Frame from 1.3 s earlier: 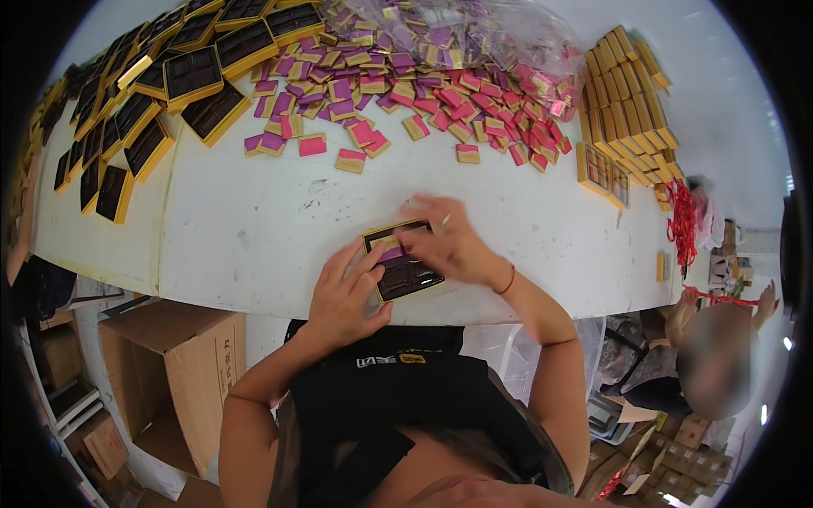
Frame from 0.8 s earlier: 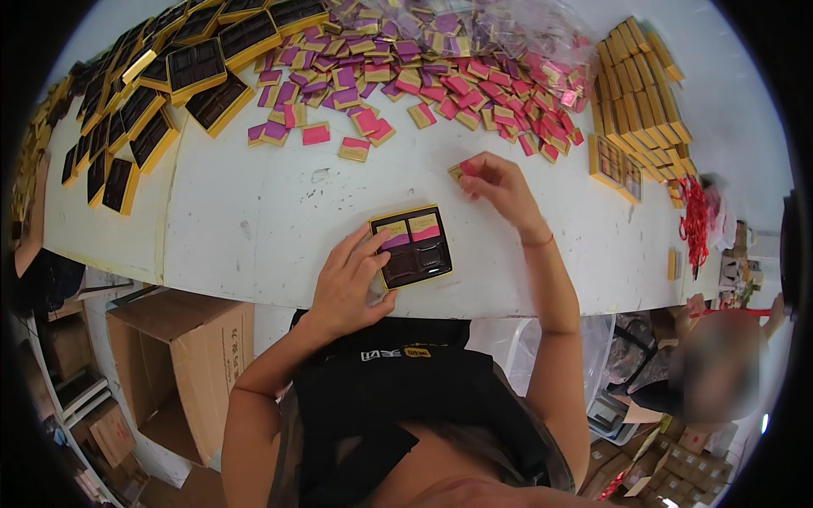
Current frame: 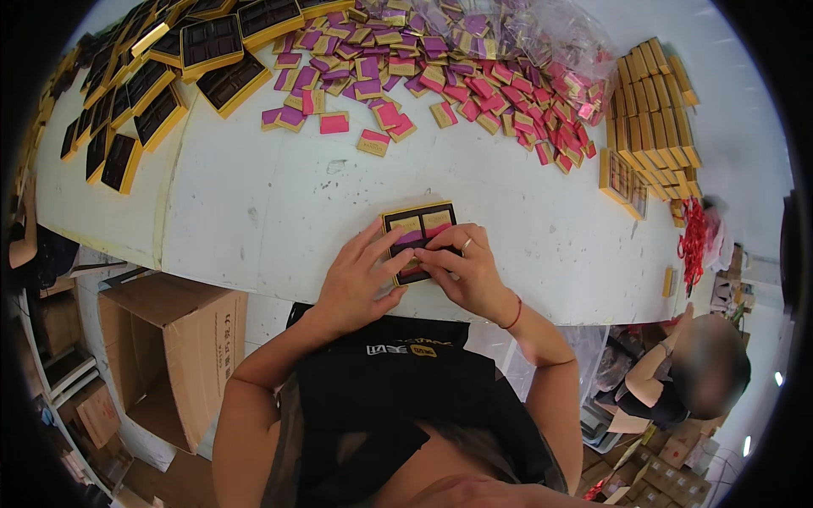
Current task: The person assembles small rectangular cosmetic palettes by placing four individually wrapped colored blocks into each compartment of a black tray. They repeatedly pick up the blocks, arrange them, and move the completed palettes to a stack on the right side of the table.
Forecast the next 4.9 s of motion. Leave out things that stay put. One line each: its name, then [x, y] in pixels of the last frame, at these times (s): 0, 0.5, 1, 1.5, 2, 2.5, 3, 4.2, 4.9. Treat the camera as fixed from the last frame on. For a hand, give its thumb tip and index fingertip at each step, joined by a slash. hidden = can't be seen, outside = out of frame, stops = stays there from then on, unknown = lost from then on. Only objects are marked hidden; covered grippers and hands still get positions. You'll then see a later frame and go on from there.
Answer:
gold box with black four-compartment tray: [422, 241] [430, 246] [425, 246] [427, 242] [424, 247] [427, 254] [428, 252] [434, 262] [446, 265]
pink and gold wrapped block: [437, 222] [437, 222] [437, 222] [437, 222] [437, 222] [437, 222] [452, 241] [466, 256] hidden
purple and gold wrapped block: hidden hidden [454, 86] [441, 257] [441, 271] [441, 271] [439, 272] [436, 282] [436, 286]
clear plastic lid: hidden hidden hidden hidden hidden [527, 63] [507, 47] [445, 263] [448, 264]
left hand: [399, 289]/[408, 248] [401, 295]/[420, 264] [396, 287]/[413, 264] [397, 287]/[420, 257] [413, 297]/[438, 269] [415, 303]/[437, 275] [413, 290]/[399, 218] [387, 283]/[409, 246] [423, 301]/[451, 256]
right hand: [426, 268]/[421, 258] [453, 82]/[452, 71] [469, 100]/[462, 91] [447, 271]/[448, 250] [513, 99]/[519, 81] [501, 75]/[532, 50] [480, 76]/[517, 46] [422, 299]/[443, 250] [438, 303]/[462, 261]

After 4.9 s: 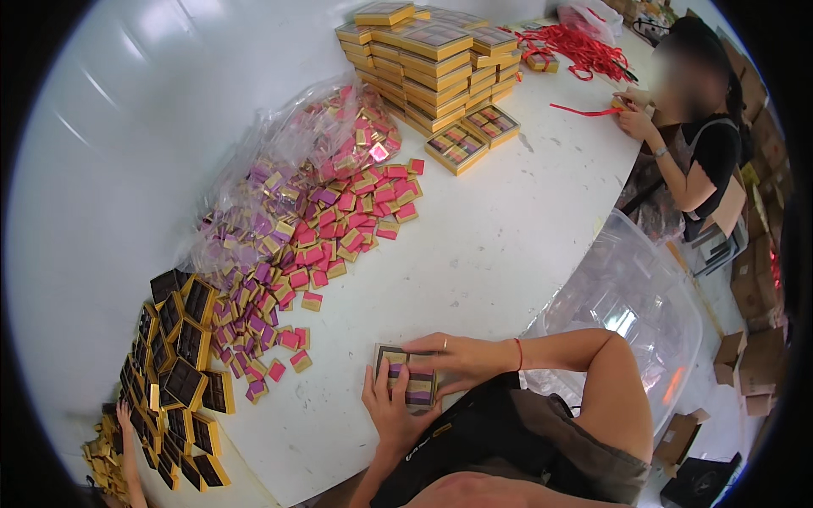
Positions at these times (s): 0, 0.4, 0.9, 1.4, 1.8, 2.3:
gold box with black four-compartment tray: [406, 378] [399, 370] [399, 369] [497, 127] [484, 122] [484, 122]
clear plastic lid: [406, 377] [399, 369] [398, 368] [497, 126] [483, 119] [483, 119]
left hand: [437, 400]/[406, 368] [430, 398]/[403, 365] [438, 399]/[391, 370] [215, 384]/[191, 376] [208, 389]/[187, 381] [221, 375]/[191, 384]
right hand: [440, 395]/[410, 367] [432, 401]/[399, 354] [434, 410]/[407, 355] [486, 145]/[499, 122] [414, 189]/[410, 163] [370, 234]/[368, 224]

